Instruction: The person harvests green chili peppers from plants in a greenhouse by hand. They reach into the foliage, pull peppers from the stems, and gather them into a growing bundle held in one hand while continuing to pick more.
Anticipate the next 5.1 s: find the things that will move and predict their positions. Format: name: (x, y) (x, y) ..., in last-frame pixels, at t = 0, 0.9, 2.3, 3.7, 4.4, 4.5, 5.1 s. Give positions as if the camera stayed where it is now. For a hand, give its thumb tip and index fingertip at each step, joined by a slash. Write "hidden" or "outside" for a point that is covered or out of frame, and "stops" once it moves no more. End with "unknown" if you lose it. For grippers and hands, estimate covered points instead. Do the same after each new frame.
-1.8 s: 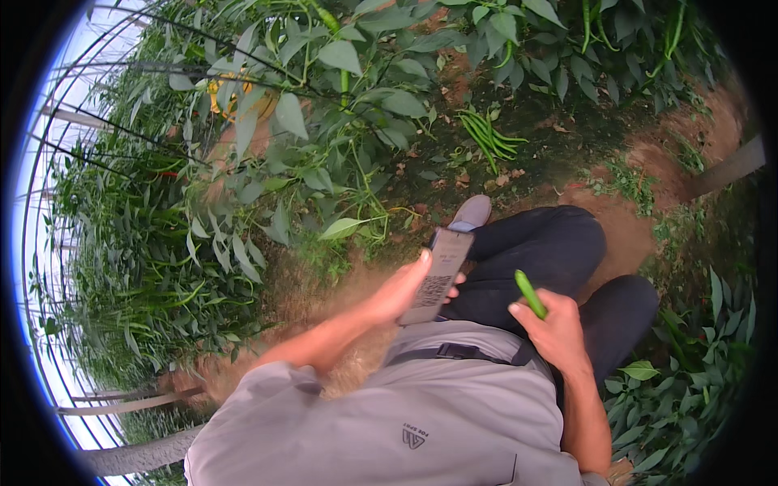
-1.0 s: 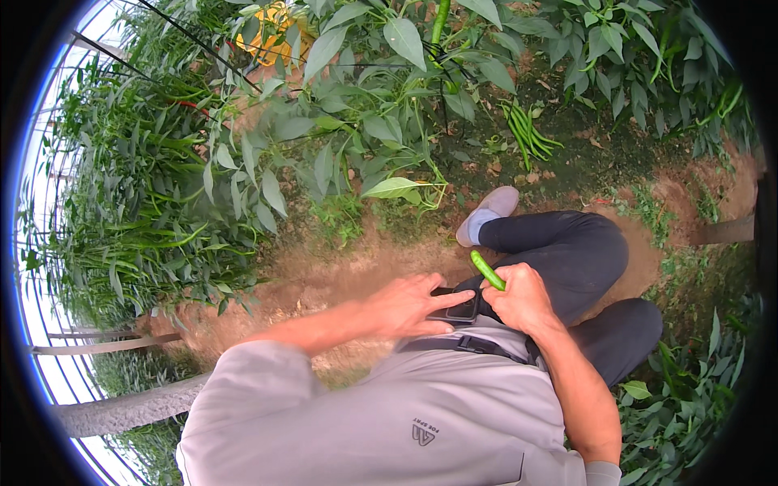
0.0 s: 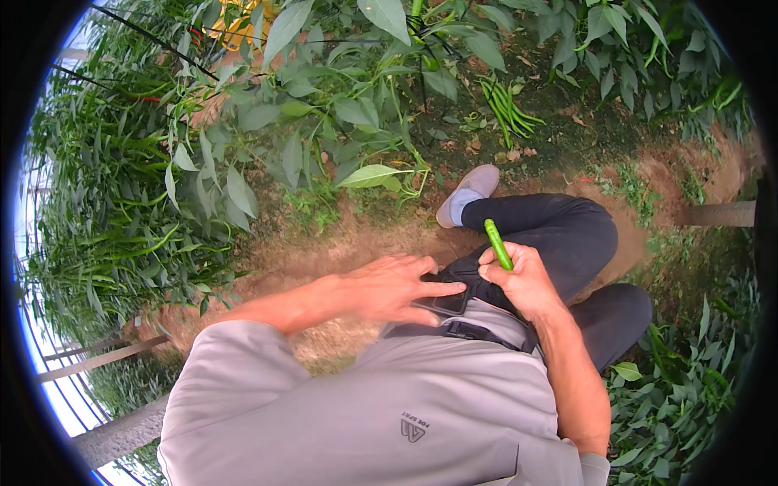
smartphone: (442, 298) (426, 289) (427, 292) (430, 282) hidden hidden hidden
bunch of green chili peppers: (500, 245) (513, 243) (458, 295) (443, 276) (464, 264) (482, 251) (593, 255)
left hand: (432, 327)/(459, 288) (426, 318)/(437, 274) (420, 320)/(450, 283) (429, 300)/(450, 258) (458, 284)/(463, 269) (448, 291)/(449, 281) (299, 134)/(310, 134)
right hand: (481, 270)/(482, 265) (498, 259)/(499, 261) (482, 312)/(486, 304) (458, 292)/(465, 288) (460, 282)/(472, 275) (478, 270)/(491, 264) (582, 264)/(589, 271)

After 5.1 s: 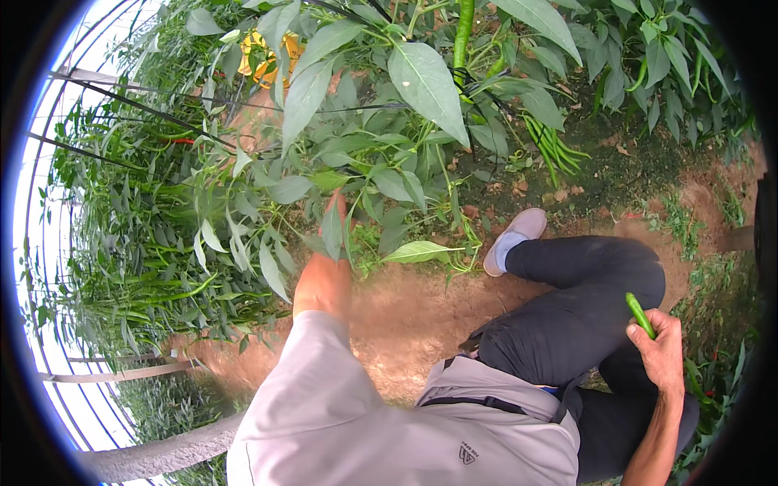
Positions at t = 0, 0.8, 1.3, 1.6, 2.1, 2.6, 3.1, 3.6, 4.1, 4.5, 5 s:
bunch of green chili peppers: (641, 316) (598, 310) (407, 285) (454, 308) (450, 324) (405, 324) (508, 313) (516, 311) stops
bunch of curved green chili peppers: hidden hidden hidden hidden hidden hidden hidden hidden hidden (403, 200) (399, 248)
left hand: (340, 180)/(351, 179) (311, 209)/(320, 204) (363, 223)/(360, 220) (372, 220)/(373, 209) (379, 203)/(385, 199) (335, 179)/(347, 186) (382, 189)/(383, 186) (340, 149)/(344, 143) (330, 141)/(340, 134) (342, 158)/(352, 152) (334, 194)/(341, 184)
right hand: (629, 326)/(636, 331) (586, 326)/(590, 323) (421, 295)/(444, 278) (406, 279)/(422, 241) (403, 289)/(413, 286) (386, 338)/(394, 339) (492, 310)/(498, 302) (502, 301)/(509, 304) stops

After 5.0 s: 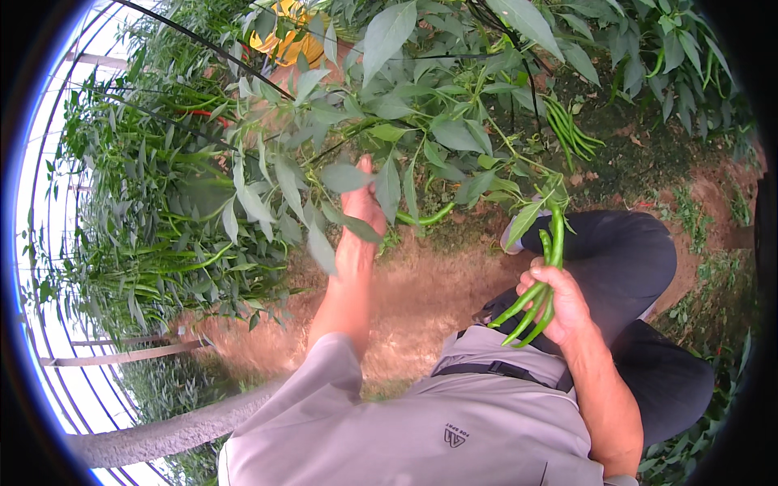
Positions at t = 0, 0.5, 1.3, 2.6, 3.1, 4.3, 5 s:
bunch of green chili peppers: (546, 278) (545, 282) (546, 282) (546, 277) (547, 278) (707, 322) (677, 294)
bunch of curved green chili peppers: (423, 219) hidden hidden hidden hidden (547, 145) (546, 139)
left hand: (360, 163)/(366, 154) (315, 145)/(320, 137) (246, 120)/(239, 114) (294, 104)/(304, 98) (286, 189)/(287, 192) (548, 109)/(547, 115) (538, 89)/(540, 88)
right hand: (534, 269)/(537, 271) (534, 270)/(534, 272) (536, 271)/(535, 271) (537, 264)/(538, 266) (539, 266)/(539, 268) (702, 319)/(698, 315) (671, 290)/(665, 295)

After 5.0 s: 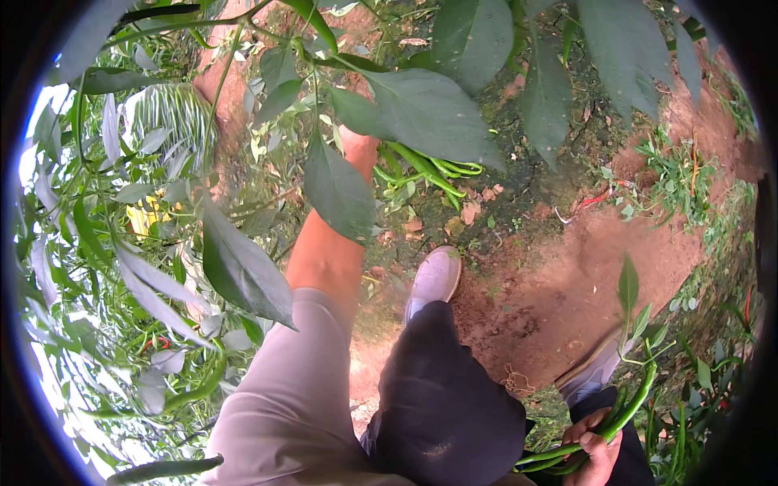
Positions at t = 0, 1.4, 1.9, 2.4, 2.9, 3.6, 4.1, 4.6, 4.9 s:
bunch of green chili peppers: (605, 428) (586, 458) (541, 438) (544, 446) (580, 442) (635, 400) (634, 384) (610, 355) (600, 350)
bunch of curved green chili peppers: (411, 168) (369, 474) (470, 449) (475, 463) (497, 455) (512, 439) (450, 261) (423, 189) (414, 201)
left hand: (362, 112)/(368, 103) (435, 361)/(451, 337) (526, 399)/(531, 381) (546, 427)/(551, 418) (547, 446)/(556, 437) (545, 447)/(532, 445) (432, 182)/(446, 188) (400, 137)/(409, 142) (398, 137)/(394, 145)
right hand: (585, 437)/(592, 418) (565, 460)/(571, 455) (515, 452)/(535, 431) (552, 447)/(539, 434) (575, 429)/(573, 420) (682, 366)/(686, 360) (635, 363)/(635, 353) (600, 348)/(597, 346) (588, 341)/(585, 340)

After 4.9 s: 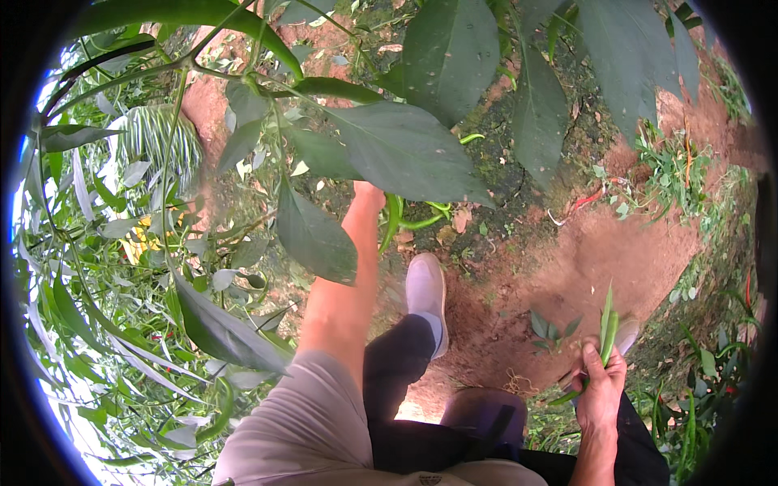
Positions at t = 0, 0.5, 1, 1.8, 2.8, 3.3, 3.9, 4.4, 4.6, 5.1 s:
bunch of green chili peppers: (602, 352) (593, 357) (590, 346) (575, 284) (461, 472) (271, 472) (141, 361) hidden hidden hidden
bunch of curved green chili peppers: (404, 213) (409, 186) (409, 186) (409, 186) (409, 186) (409, 186) hidden hidden hidden hidden
left hand: (384, 147)/(379, 155) (368, 161)/(371, 164) (393, 157)/(386, 163) (573, 264)/(542, 246) (456, 479)/(412, 446) (286, 479)/(278, 466) (131, 376)/(134, 353) (279, 345)/(286, 340) (363, 359)/(368, 356) (409, 363)/(413, 359)
right hand: (589, 345)/(586, 343) (580, 346)/(576, 345) (578, 332)/(574, 334) (559, 273)/(555, 268) (449, 474)/(448, 454) outside (330, 466)/(327, 461) (324, 467)/(322, 463) (331, 466)/(328, 463) (348, 470)/(342, 469)

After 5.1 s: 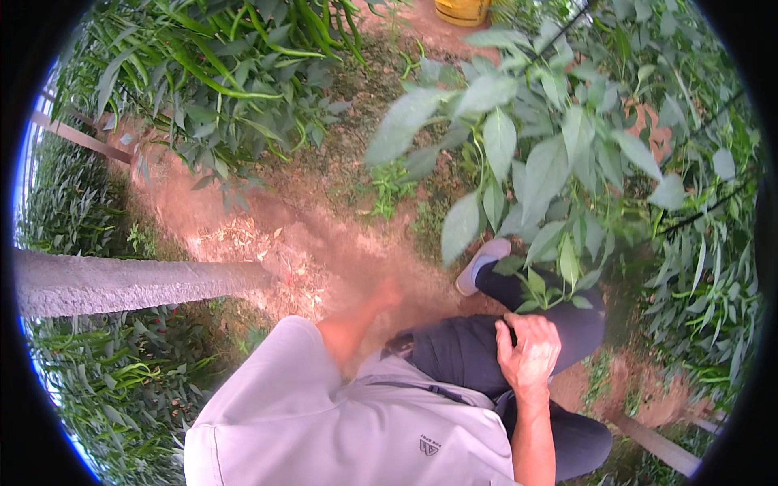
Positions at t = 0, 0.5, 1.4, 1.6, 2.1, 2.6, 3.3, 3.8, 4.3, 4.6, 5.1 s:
left hand: (407, 290)/(399, 290) (401, 228)/(392, 221) (373, 228)/(370, 220) (372, 234)/(368, 226) (360, 261)/(353, 251) (365, 201)/(354, 187) (373, 201)/(363, 205) (423, 230)/(419, 213) (447, 226)/(440, 223) (460, 235)/(452, 233) (489, 253)/(477, 250)
right hand: (503, 325)/(511, 320) (486, 343)/(492, 334) (482, 335)/(490, 324) (483, 338)/(490, 326) (480, 331)/(490, 320) (480, 336)/(488, 318) (464, 330)/(468, 321) (474, 333)/(480, 324) (495, 334)/(503, 324) (502, 334)/(509, 323) (577, 415)/(589, 410)

